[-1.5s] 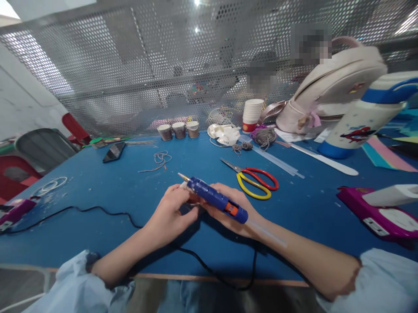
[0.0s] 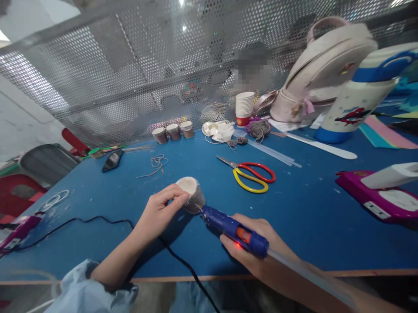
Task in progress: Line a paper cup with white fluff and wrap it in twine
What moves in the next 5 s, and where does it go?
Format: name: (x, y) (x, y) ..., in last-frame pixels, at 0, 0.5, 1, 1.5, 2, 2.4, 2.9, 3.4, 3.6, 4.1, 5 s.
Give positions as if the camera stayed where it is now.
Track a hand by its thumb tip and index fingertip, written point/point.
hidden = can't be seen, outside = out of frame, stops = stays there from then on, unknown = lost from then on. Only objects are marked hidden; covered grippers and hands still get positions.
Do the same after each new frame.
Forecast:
blue hot glue gun: (232, 230) (220, 231) (216, 239) (216, 242) (219, 242) (234, 242) (241, 238) (249, 225) (244, 216) (224, 181) (205, 168)
left hand: (187, 195)/(189, 205) (185, 194)/(187, 204) (186, 195)/(189, 205) (187, 197)/(190, 207) (187, 198)/(192, 206) (191, 203)/(194, 208) (192, 208)/(191, 213) (195, 223)/(195, 213) (184, 208)/(195, 210) (195, 208)/(196, 213) (190, 188)/(190, 191)
right hand: (223, 236)/(231, 245) (220, 243)/(216, 238) (220, 246)/(218, 245) (222, 247)/(219, 246) (225, 246)/(220, 245) (230, 246)/(230, 245) (232, 245)/(234, 242) (234, 227)/(238, 231) (231, 220)/(238, 227) (213, 196)/(212, 190) (189, 182)/(194, 180)

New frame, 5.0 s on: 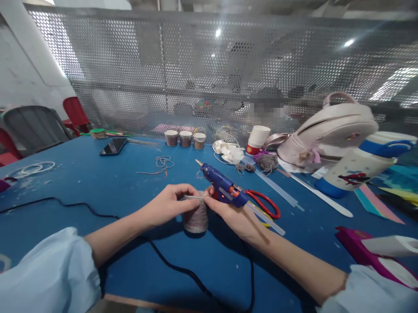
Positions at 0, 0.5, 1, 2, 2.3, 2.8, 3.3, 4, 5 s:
twine-wrapped paper cup: (195, 215) (194, 217) (194, 207) (191, 201) (186, 199) (191, 201) (189, 201) (190, 200) (185, 201)
blue hot glue gun: (223, 185) (222, 188) (225, 190) (227, 195) (225, 200) (224, 199) (225, 200) (223, 199) (218, 222)
left hand: (202, 202)/(199, 204) (198, 206)/(196, 209) (199, 211)/(195, 220) (193, 221)/(198, 222) (193, 225)/(199, 222) (194, 220)/(196, 222) (191, 218)/(189, 226) (194, 211)/(196, 213) (187, 198)/(194, 195)
right hand: (204, 196)/(208, 195) (202, 198)/(205, 202) (205, 202)/(209, 201) (208, 208)/(210, 208) (204, 209)/(206, 212) (205, 210)/(208, 209) (205, 210)/(206, 209) (201, 206)/(204, 211) (207, 230)/(214, 236)

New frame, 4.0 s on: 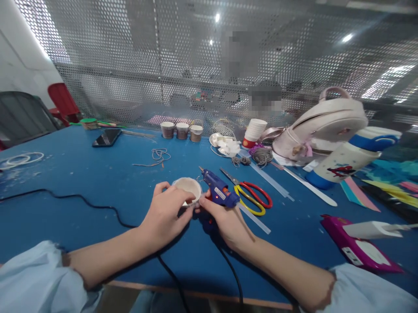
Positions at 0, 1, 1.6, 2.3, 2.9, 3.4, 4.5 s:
blue hot glue gun: (219, 190) (215, 211) (215, 218) (217, 219) (214, 224) (219, 222) (215, 227)
left hand: (192, 202)/(194, 203) (184, 189)/(191, 186) (184, 192)/(192, 188) (182, 194)/(192, 189) (183, 197)/(193, 191) (183, 197)/(192, 192) (183, 200)/(194, 196)
right hand: (199, 197)/(201, 201) (204, 219)/(211, 224) (206, 222)/(213, 230) (208, 222)/(215, 232) (206, 227)/(214, 239) (209, 225)/(217, 237) (206, 232)/(216, 243)

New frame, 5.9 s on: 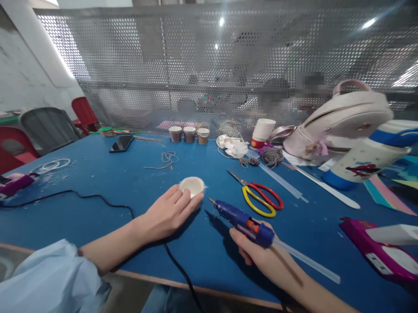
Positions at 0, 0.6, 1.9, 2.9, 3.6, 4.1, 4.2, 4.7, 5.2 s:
blue hot glue gun: (243, 223) (243, 222) (242, 234) (224, 230) (226, 231) (224, 232) (226, 231) (236, 226) (241, 221)
left hand: (187, 207)/(202, 195) (195, 212)/(201, 200) (195, 200)/(193, 208) (194, 193)/(189, 208) (193, 193)/(191, 207) (194, 194)/(192, 205) (195, 195)/(192, 206) (196, 198)/(193, 205) (197, 201)/(194, 209)
right hand: (227, 229)/(246, 247) (227, 229)/(250, 251) (227, 239)/(241, 251) (217, 235)/(225, 245) (218, 234)/(227, 246) (217, 236)/(225, 246) (218, 235)/(226, 246) (225, 231)/(236, 244) (227, 225)/(243, 245)

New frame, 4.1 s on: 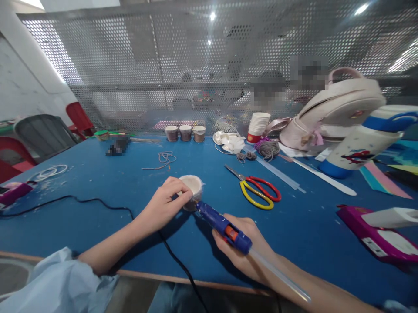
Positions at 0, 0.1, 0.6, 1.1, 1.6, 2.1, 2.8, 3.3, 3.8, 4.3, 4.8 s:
blue hot glue gun: (223, 226) (224, 226) (233, 219) (239, 215) (243, 211) (242, 214) (237, 219) (232, 219) (228, 220) (225, 221) (235, 217)
left hand: (191, 192)/(190, 202) (192, 192)/(190, 203) (193, 195)/(191, 202) (195, 198)/(192, 206) (192, 205)/(195, 200) (187, 202)/(193, 203) (198, 190)/(191, 205) (194, 190)/(191, 200) (195, 190)/(192, 200) (196, 190)/(192, 200) (198, 196)/(194, 203)
right hand: (216, 231)/(224, 240) (217, 230)/(225, 239) (223, 225)/(234, 237) (225, 219)/(242, 238) (228, 214)/(246, 238) (229, 218)/(248, 240) (225, 225)/(248, 248) (221, 228)/(243, 250) (218, 227)/(230, 237) (218, 229)/(231, 238) (223, 221)/(240, 240)

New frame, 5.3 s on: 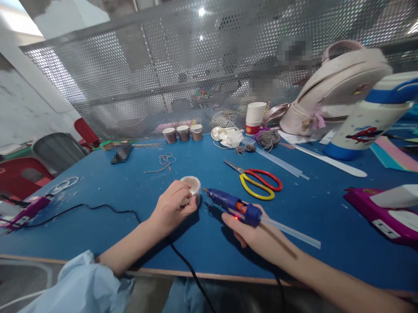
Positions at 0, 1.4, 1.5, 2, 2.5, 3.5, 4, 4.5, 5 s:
twine-wrapped paper cup: (191, 189) (193, 192) (195, 191) (183, 196) (178, 170) (176, 173) (177, 174) stops
blue hot glue gun: (233, 207) (237, 204) (237, 202) (226, 213) (205, 177) (201, 188) (200, 194) stops
left hand: (194, 196)/(192, 203) (196, 183)/(194, 191) (199, 183)/(194, 194) (182, 192)/(178, 206) (174, 165)/(175, 174) (171, 176)/(176, 178) (172, 179)/(179, 181) stops
right hand: (221, 213)/(241, 230) (224, 209)/(245, 232) (224, 208)/(244, 234) (216, 223)/(230, 233) (196, 184)/(198, 186) (190, 190)/(198, 197) (191, 197)/(198, 200) (191, 199)/(198, 203) (194, 201)/(200, 203)

